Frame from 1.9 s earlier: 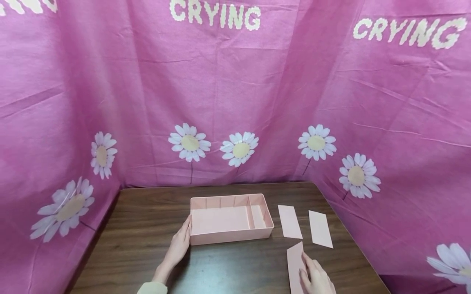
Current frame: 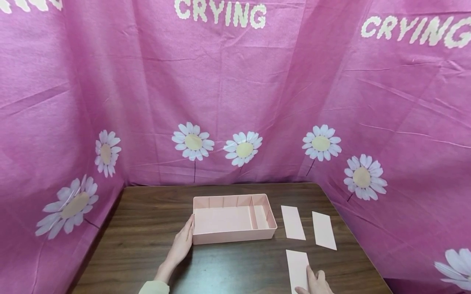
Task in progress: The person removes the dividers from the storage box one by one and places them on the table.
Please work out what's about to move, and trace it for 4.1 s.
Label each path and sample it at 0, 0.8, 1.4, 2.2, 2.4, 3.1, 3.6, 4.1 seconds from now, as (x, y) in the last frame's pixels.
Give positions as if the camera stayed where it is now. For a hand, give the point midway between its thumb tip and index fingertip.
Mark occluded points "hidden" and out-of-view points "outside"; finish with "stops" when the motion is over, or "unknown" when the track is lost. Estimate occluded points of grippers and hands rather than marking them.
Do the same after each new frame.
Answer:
pink plastic divider: (299, 273) (292, 257) stops
right hand: (308, 281) (303, 259) (264, 213) (260, 215) (260, 215) (262, 213) (263, 212) (263, 210)

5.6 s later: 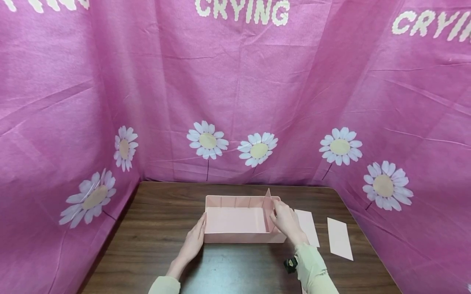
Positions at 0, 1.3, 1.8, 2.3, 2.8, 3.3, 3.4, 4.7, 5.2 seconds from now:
pink plastic divider: (269, 210) (269, 209) (269, 209) (269, 208) (272, 208) (283, 213) (288, 217) (330, 253) (341, 269)
right hand: (278, 208) (279, 208) (279, 207) (280, 208) (283, 207) (296, 213) (300, 215) (347, 253) (359, 273)

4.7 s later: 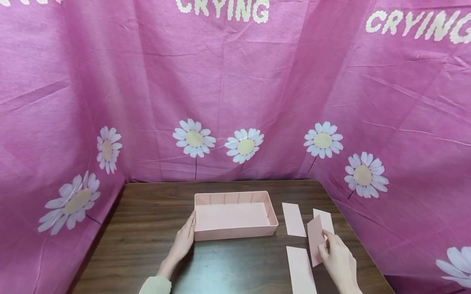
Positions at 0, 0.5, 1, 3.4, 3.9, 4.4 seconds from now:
pink plastic divider: (316, 241) (327, 256) (332, 266) (329, 273) hidden hidden
right hand: (331, 240) (342, 258) (349, 268) (339, 290) unknown

